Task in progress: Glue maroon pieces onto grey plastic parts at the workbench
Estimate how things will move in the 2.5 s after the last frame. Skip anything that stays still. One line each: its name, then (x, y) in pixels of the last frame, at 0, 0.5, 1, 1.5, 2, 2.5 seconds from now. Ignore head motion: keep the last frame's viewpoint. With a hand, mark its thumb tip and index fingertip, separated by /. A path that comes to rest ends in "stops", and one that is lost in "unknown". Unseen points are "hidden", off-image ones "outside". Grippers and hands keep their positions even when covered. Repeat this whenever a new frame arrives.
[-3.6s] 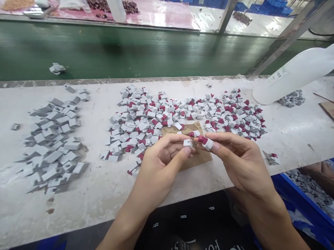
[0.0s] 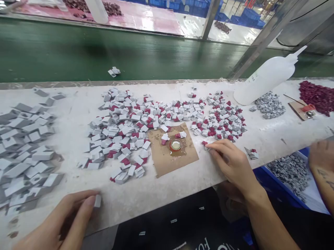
grey plastic part: hidden (102, 208) (123, 203) (156, 157) (175, 149) (181, 150)
maroon and grey piece: (206, 145) (196, 150) (180, 150) (187, 146) (188, 150) (189, 151)
right hand: (213, 150)/(204, 150) (201, 151)/(197, 148) (189, 150)/(179, 148) (192, 145)/(189, 139) (190, 151)/(186, 145) (203, 151)/(196, 143)

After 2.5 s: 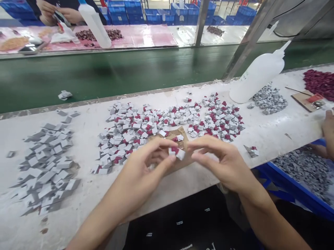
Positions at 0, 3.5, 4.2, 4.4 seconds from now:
grey plastic part: (172, 152) outside stops
maroon and grey piece: (178, 153) outside stops
right hand: (193, 152)/(187, 146) (192, 150)/(184, 145) (182, 145)/(174, 140) (177, 143)/(170, 137)

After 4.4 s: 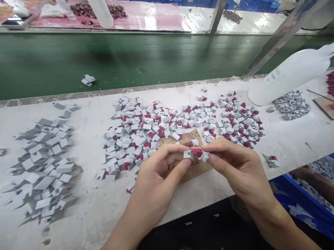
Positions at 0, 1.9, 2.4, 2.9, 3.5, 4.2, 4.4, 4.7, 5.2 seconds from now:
grey plastic part: (188, 154) outside stops
maroon and grey piece: (201, 154) outside stops
grey plastic part: hidden hidden hidden (83, 153) (84, 153) (183, 154) (190, 149) (192, 147) (205, 137)
maroon and grey piece: hidden (217, 146) hidden hidden (195, 158) (208, 146) (207, 147) (203, 148) (206, 143)
left hand: (193, 156)/(195, 152) (86, 148)/(92, 140) (61, 147)/(56, 148) (85, 153)/(85, 150) (88, 155)/(86, 150) (188, 155)/(187, 152) (195, 150)/(195, 148) (196, 150)/(197, 148) (199, 142)/(202, 142)
right hand: (203, 154)/(198, 149) (218, 155)/(222, 146) unknown

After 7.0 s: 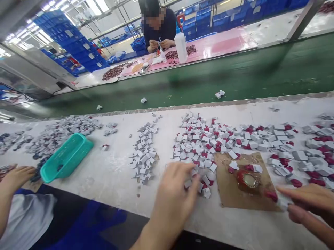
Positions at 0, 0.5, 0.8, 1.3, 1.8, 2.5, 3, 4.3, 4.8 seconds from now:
grey plastic part: hidden (153, 156) (163, 154) (164, 151) (195, 159) (256, 178) (252, 159) (226, 93) (226, 93)
maroon and grey piece: hidden hidden hidden (263, 181) (268, 181) (268, 183) (262, 163) (229, 91) (229, 91)
left hand: (193, 176)/(195, 169) (155, 154)/(154, 152) (163, 156)/(164, 153) (168, 153)/(167, 151) (198, 165)/(193, 156) (260, 182)/(266, 179) (252, 159)/(255, 161) (214, 129)/(216, 121) (151, 149)/(151, 148)

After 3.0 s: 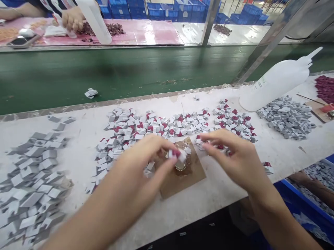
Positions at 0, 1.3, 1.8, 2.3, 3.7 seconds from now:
grey plastic part: (172, 154) (156, 89) stops
maroon and grey piece: (180, 154) (159, 87) stops
grey plastic part: hidden hidden (34, 191) (81, 189) (124, 199)
left hand: (172, 154)/(176, 154) (137, 131)/(142, 120) (47, 183)/(52, 180) (89, 190)/(86, 187) (133, 200)/(134, 187)

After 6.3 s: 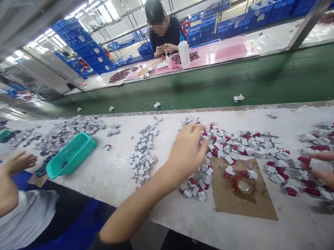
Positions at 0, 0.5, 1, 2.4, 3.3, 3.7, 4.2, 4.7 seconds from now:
grey plastic part: hidden (152, 147) (195, 172) (250, 183) (254, 125) (245, 92) (242, 94) (229, 101)
maroon and grey piece: (290, 145) (281, 164) (270, 189) (262, 187) (261, 127) (249, 91) (245, 92) (232, 99)
left hand: (207, 137)/(207, 131) (154, 148)/(153, 147) (194, 174)/(192, 168) (258, 188)/(257, 184) (251, 125)/(243, 126) (253, 87)/(244, 88) (241, 97)/(237, 93) (252, 207)/(248, 178)

